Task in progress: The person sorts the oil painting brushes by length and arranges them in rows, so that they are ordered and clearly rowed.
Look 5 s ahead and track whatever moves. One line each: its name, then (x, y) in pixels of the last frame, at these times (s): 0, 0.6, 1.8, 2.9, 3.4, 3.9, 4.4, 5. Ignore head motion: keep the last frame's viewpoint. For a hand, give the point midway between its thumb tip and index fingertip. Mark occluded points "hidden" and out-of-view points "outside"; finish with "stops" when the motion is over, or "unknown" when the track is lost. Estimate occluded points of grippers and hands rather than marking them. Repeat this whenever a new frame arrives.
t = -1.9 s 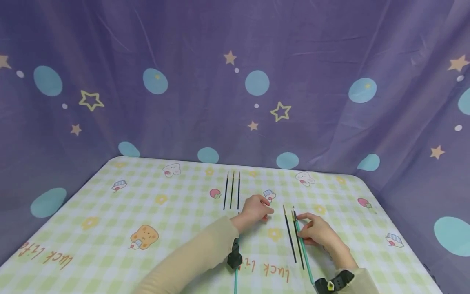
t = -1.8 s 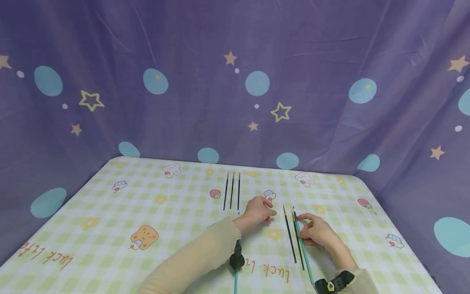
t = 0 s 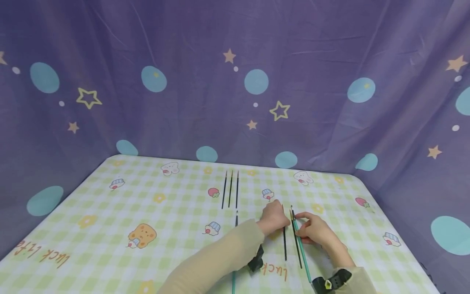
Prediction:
thin black paintbrush: (284, 232) (279, 231) (242, 200) (218, 190) stops
left hand: (280, 219) (278, 219) (239, 185) (214, 178) (215, 181) (215, 181) (228, 185) (253, 204)

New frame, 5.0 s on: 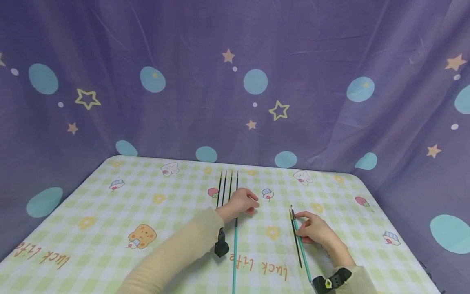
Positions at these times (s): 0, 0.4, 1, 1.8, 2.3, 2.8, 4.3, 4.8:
thin black paintbrush: (296, 237) (296, 237) (296, 237) (296, 237) (287, 232) (280, 229) (240, 223) (224, 220)
left hand: (253, 204) (275, 216) (285, 218) (285, 221) (284, 220) (281, 218) (239, 199) (223, 197)

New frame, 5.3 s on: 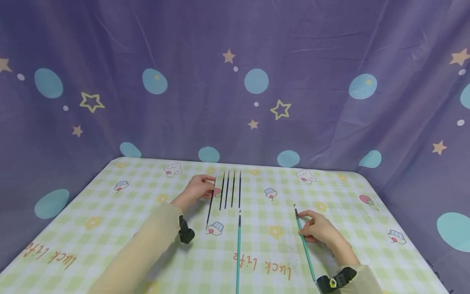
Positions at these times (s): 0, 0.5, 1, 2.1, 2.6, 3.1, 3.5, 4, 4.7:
thin black paintbrush: (211, 204) (213, 192) (215, 189) (218, 190) (218, 189) (218, 189) (218, 189) (218, 189) hidden
long teal paintbrush: (305, 243) (305, 243) (304, 243) (305, 242) (304, 242) (294, 240) (272, 244) (246, 248) hidden
right hand: (293, 224) (293, 224) (293, 223) (292, 223) (292, 223) (283, 221) (261, 224) (239, 227) unknown

